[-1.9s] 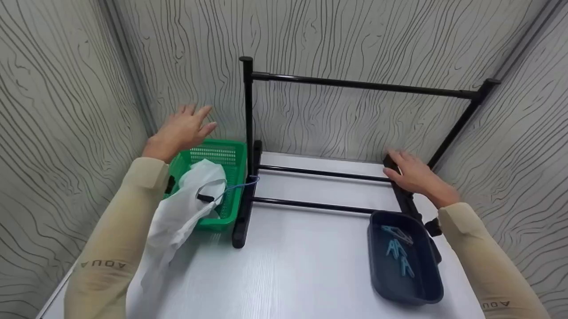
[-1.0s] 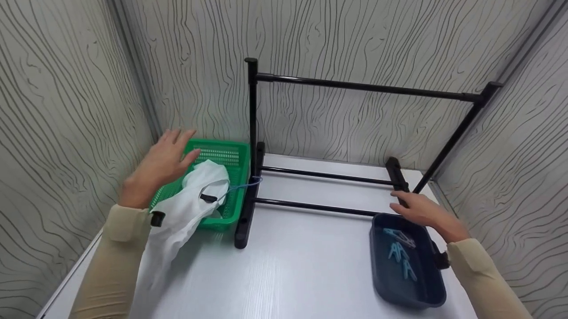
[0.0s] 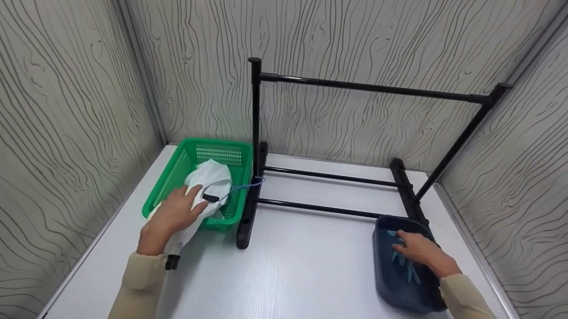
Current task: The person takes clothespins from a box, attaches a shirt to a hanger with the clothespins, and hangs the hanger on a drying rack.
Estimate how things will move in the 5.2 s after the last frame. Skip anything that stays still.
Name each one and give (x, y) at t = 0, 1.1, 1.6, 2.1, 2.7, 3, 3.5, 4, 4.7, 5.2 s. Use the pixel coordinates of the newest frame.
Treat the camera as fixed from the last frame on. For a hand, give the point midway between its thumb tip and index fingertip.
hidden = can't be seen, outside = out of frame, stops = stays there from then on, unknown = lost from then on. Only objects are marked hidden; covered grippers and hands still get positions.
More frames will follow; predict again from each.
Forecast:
white T-shirt: (200, 199) (196, 197) (194, 197) (200, 194) (205, 201) (205, 203) (201, 205) (204, 206) (213, 201) (235, 195)
blue wire hanger: (234, 188) (234, 189) (233, 189) (233, 177) (234, 170) (231, 164) (231, 161) (232, 158) (240, 157) (262, 158)
turquoise clothespin: (396, 255) (396, 255) (395, 251) (395, 247) (392, 246) (392, 239) (394, 239) (392, 238) (398, 221) (396, 206)
left hand: (210, 203) (207, 227) (206, 229) (202, 216) (194, 209) (195, 207) (190, 207) (184, 205) (183, 202) (200, 198)
right hand: (400, 248) (397, 262) (395, 259) (396, 259) (397, 259) (397, 245) (398, 245) (395, 246) (398, 231) (395, 217)

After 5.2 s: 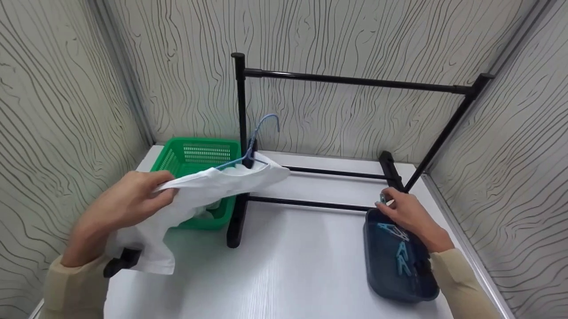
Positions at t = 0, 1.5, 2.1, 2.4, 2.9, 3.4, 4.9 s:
white T-shirt: (191, 198) (246, 198) (261, 201) (267, 203) (275, 206) (282, 208) (282, 211)
blue wire hanger: (248, 156) (290, 155) (309, 160) (310, 160) (316, 162) (324, 161) (319, 162)
turquoise clothespin: (384, 198) (381, 178) (386, 171) (387, 172) (386, 176) (392, 175) (386, 181)
left hand: (185, 198) (216, 196) (227, 201) (229, 201) (235, 203) (244, 203) (241, 204)
right hand: (384, 210) (389, 184) (395, 180) (397, 179) (397, 181) (404, 179) (396, 187)

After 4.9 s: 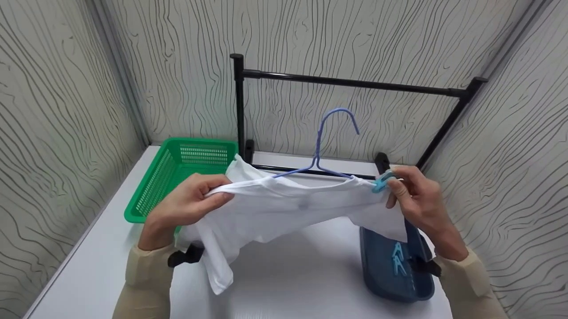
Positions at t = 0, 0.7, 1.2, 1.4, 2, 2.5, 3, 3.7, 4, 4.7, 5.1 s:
white T-shirt: (280, 211) (279, 208) (280, 209) (280, 209) (280, 210) (281, 208) (283, 205) (274, 196) (272, 196) (264, 195) (264, 196)
blue wire hanger: (317, 162) (316, 158) (314, 158) (314, 159) (313, 157) (322, 156) (323, 156) (305, 145) (303, 143) (295, 141) (293, 143)
turquoise clothespin: (382, 182) (377, 181) (371, 180) (371, 181) (369, 184) (374, 184) (372, 185) (353, 175) (350, 173) (341, 170) (338, 172)
left hand: (239, 204) (244, 202) (243, 202) (243, 203) (242, 201) (238, 193) (233, 187) (222, 178) (218, 176) (211, 176) (212, 177)
right hand: (393, 187) (389, 186) (385, 187) (381, 190) (378, 198) (383, 198) (381, 200) (386, 204) (385, 216) (393, 234) (398, 242)

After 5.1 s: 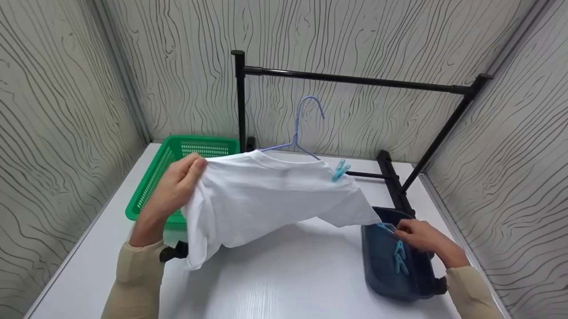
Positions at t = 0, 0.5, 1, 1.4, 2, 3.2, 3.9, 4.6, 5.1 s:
blue wire hanger: (295, 142) (295, 142) (295, 145) (297, 148) (300, 150) (299, 150) (300, 151) (303, 152) (307, 154)
turquoise clothespin: (340, 171) (340, 172) (338, 175) (340, 179) (340, 181) (339, 181) (341, 182) (343, 183) (346, 186)
turquoise clothespin: (399, 249) (399, 249) (396, 250) (395, 249) (395, 247) (403, 224) (397, 206) (398, 189) (394, 177)
left hand: (213, 176) (213, 176) (214, 177) (216, 178) (217, 180) (217, 180) (218, 179) (221, 180) (225, 181)
right hand: (400, 240) (400, 248) (399, 252) (399, 255) (396, 258) (405, 232) (405, 212) (404, 195) (401, 184)

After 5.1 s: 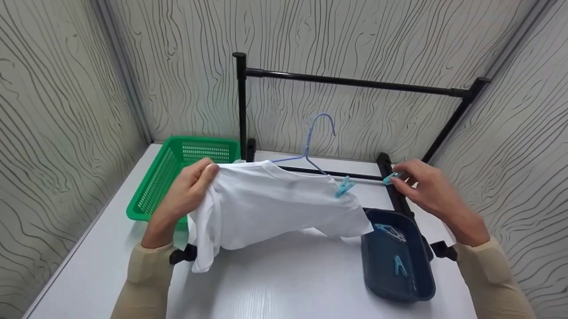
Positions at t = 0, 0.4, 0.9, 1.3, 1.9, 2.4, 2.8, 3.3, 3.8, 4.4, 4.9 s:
blue wire hanger: (306, 155) (308, 156) (312, 159) (318, 161) (331, 136) (330, 136) (331, 139) (329, 147) (330, 153) (327, 155) (326, 147)
turquoise clothespin: (344, 187) (345, 189) (348, 192) (352, 195) (351, 199) (350, 202) (348, 207) (344, 210) hidden hidden (345, 208)
turquoise clothespin: (391, 178) (383, 170) (355, 161) (332, 156) (305, 156) (289, 162) (279, 166) (269, 171) (263, 175) (265, 172) (263, 168)
left hand: (225, 181) (229, 181) (233, 181) (238, 181) (239, 183) (239, 184) (241, 183) (241, 185) (241, 185) (243, 186) (238, 185)
right hand: (399, 185) (391, 179) (363, 171) (340, 166) (312, 167) (298, 170) (288, 175) (279, 176) (274, 180) (276, 178) (300, 173)

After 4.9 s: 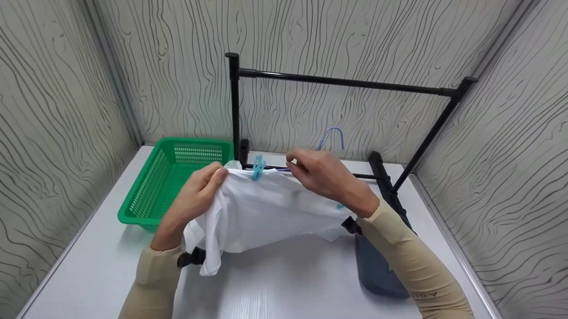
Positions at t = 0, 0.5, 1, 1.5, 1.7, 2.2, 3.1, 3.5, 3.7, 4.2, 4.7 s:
white T-shirt: (269, 210) (272, 209) (274, 211) (275, 214) (278, 213) (270, 209) (297, 202) (335, 224) (332, 224) (321, 218) (315, 215)
blue wire hanger: (320, 146) (320, 155) (324, 155) (329, 152) (331, 148) (336, 142) (357, 105) (354, 99) (348, 97) (336, 99) (325, 106)
turquoise clothespin: (340, 206) hidden hidden hidden hidden (355, 142) hidden hidden hidden hidden hidden
turquoise clothespin: (257, 167) (260, 167) (271, 172) (286, 178) (294, 180) (316, 185) (365, 156) (360, 145) (353, 140) (340, 132) (330, 133)
left hand: (233, 185) (235, 186) (247, 195) (266, 207) (279, 214) (317, 230) (376, 211) (366, 195) (359, 188) (344, 176) (337, 173)
right hand: (295, 172) (305, 177) (311, 179) (320, 178) (324, 174) (334, 166) (362, 130) (357, 123) (352, 122) (339, 127) (328, 131)

